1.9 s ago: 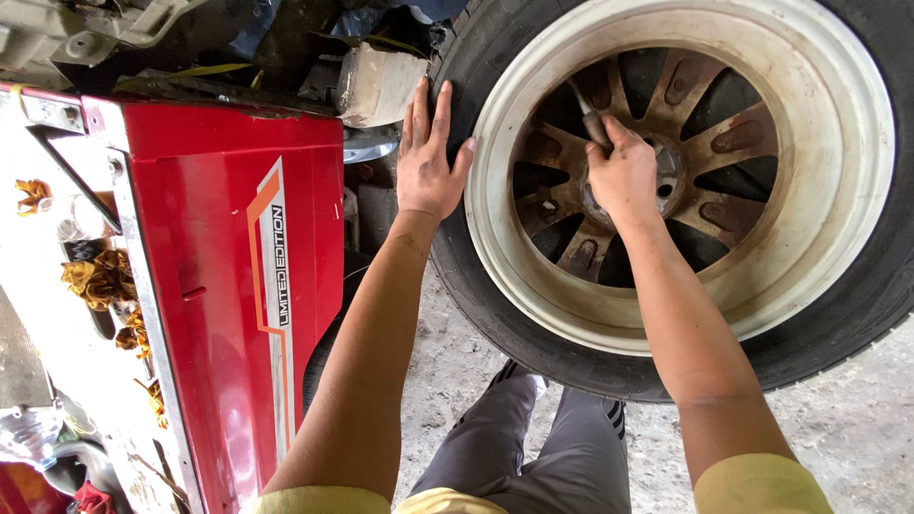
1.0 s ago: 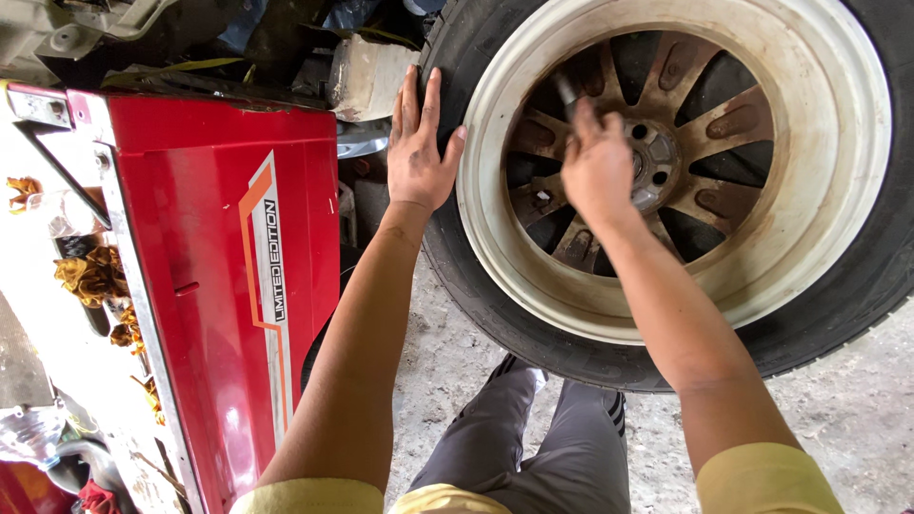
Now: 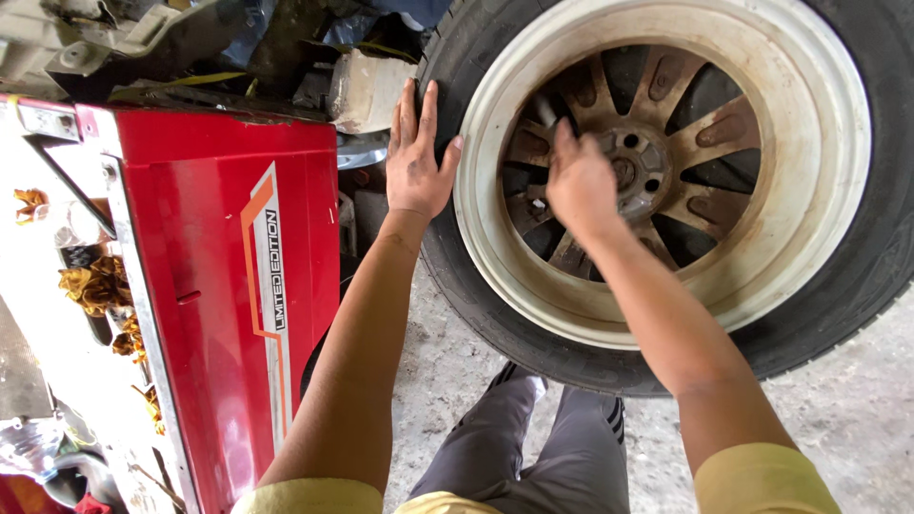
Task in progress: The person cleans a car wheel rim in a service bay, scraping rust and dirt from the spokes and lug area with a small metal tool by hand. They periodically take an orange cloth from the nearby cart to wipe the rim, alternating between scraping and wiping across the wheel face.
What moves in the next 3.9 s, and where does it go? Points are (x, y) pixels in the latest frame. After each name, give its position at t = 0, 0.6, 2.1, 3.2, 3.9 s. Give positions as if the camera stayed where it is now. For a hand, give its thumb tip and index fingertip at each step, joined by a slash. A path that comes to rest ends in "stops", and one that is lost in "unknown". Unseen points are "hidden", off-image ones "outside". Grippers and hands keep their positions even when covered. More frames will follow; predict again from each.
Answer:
left hand: (456, 139)/(429, 80) (456, 140)/(429, 81) (456, 140)/(427, 81) (456, 140)/(429, 85) (457, 142)/(399, 101)

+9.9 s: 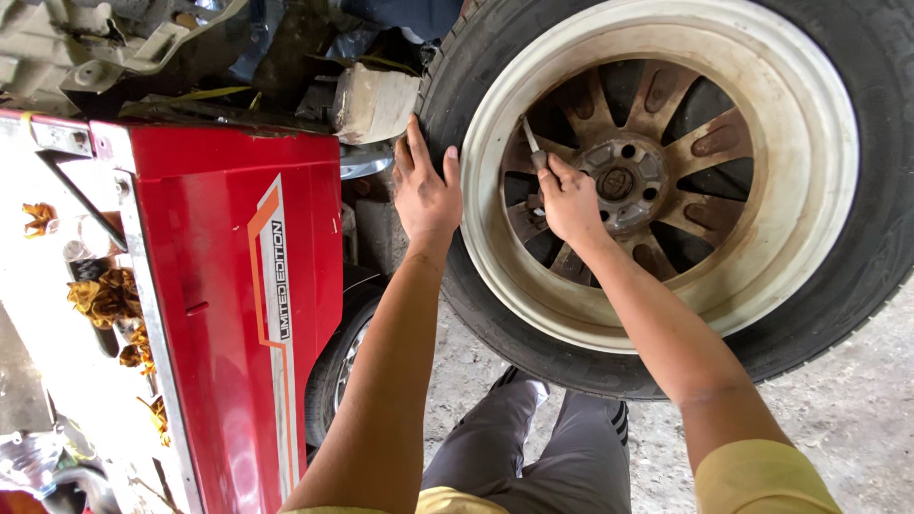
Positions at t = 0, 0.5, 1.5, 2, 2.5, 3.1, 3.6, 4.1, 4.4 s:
small metal scraper with dark handle: (537, 156) (546, 145) (546, 145) (545, 147) (553, 141) (553, 141) (546, 148) (687, 227) (761, 264)
left hand: (453, 151)/(407, 118) (452, 150)/(406, 116) (453, 150)/(406, 117) (453, 150)/(406, 116) (454, 151)/(407, 117) (455, 151)/(408, 117) (456, 147)/(406, 109) (430, 217)/(409, 183) (360, 318)/(338, 284)
right hand: (544, 173)/(548, 161) (550, 156)/(554, 145) (548, 158)/(545, 148) (551, 157)/(545, 147) (556, 150)/(560, 137) (557, 153)/(554, 143) (551, 158)/(544, 146) (685, 263)/(696, 218) (761, 306)/(780, 252)

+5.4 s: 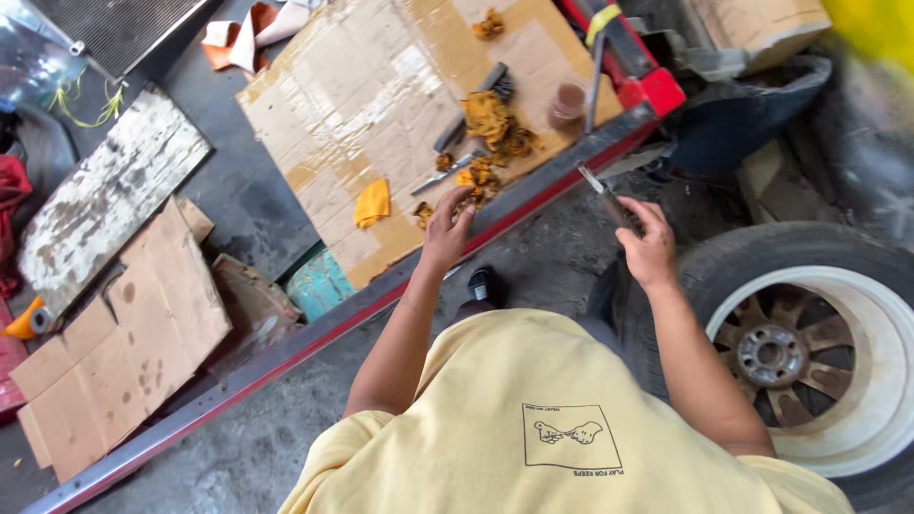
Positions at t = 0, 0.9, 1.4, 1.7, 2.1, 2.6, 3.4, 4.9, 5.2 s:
small metal scraper with dark handle: (608, 200) hidden hidden hidden hidden hidden (512, 156) hidden hidden
orange wiping cloth: (476, 176) (471, 177) (485, 173) (505, 159) (507, 156) (517, 155) (625, 188) (816, 416) (817, 346)
left hand: (474, 206)/(472, 183) (404, 190)/(400, 175) (409, 196)/(406, 183) (408, 192)/(407, 179) (406, 191)/(401, 175) (415, 190)/(409, 170) (487, 176)/(488, 149) (747, 284)/(771, 253) (794, 259)/(806, 222)
right hand: (620, 230)/(621, 199) (489, 200)/(487, 179) (500, 167)/(507, 164) (513, 139)/(506, 144) (523, 147)/(511, 140) (522, 167)/(525, 149) (642, 195)/(655, 199) (806, 408)/(802, 402) (815, 344)/(806, 334)

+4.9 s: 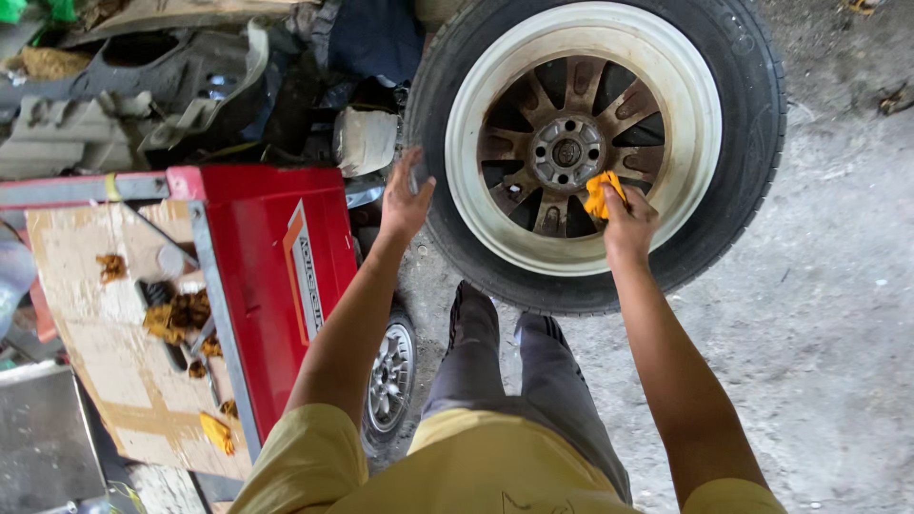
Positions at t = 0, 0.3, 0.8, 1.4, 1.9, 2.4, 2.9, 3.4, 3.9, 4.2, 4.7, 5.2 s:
orange wiping cloth: (603, 193) (544, 137) (515, 94) (542, 113) (515, 103) (510, 103) (505, 111) (501, 119) (527, 115) (527, 118) (524, 119) (505, 103)
left hand: (436, 173)/(415, 133) (441, 108)/(408, 76) (432, 126)/(401, 97) stops
right hand: (606, 183)/(603, 178) (557, 122)/(548, 120) (522, 88)/(522, 84) (543, 102)/(548, 93) (514, 94)/(506, 99) (492, 105)/(493, 91) (487, 123)/(487, 105) (494, 125)/(489, 115) (522, 105)/(526, 101) (521, 113)/(526, 105) (522, 107)/(520, 108) (499, 100)/(495, 96)

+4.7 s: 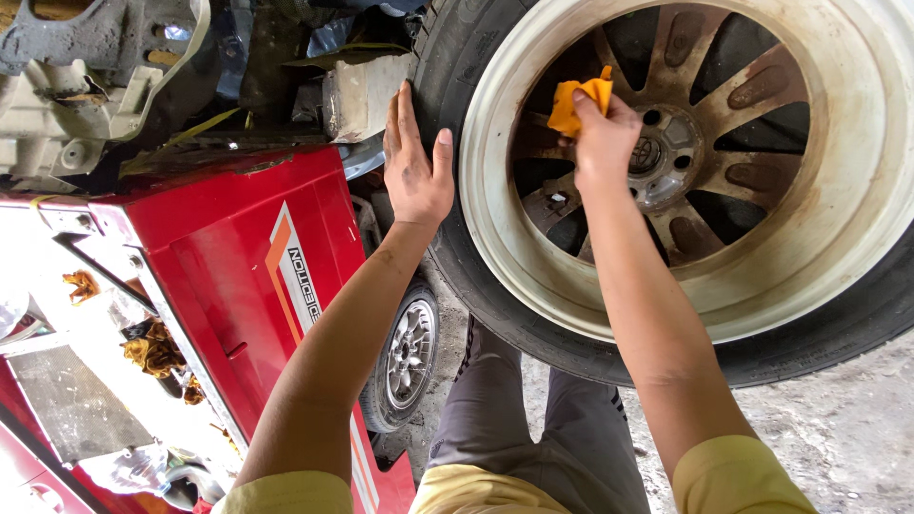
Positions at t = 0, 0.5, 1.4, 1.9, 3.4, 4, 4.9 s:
orange wiping cloth: (578, 103) (551, 83) (530, 118) (579, 108) (552, 83) (531, 93) (592, 100)
right hand: (578, 84)/(574, 85) (542, 80)/(536, 70) (527, 133)/(520, 114) (589, 89)/(581, 84) (541, 81)/(540, 62) (519, 133)/(516, 101) (578, 108)/(581, 90)

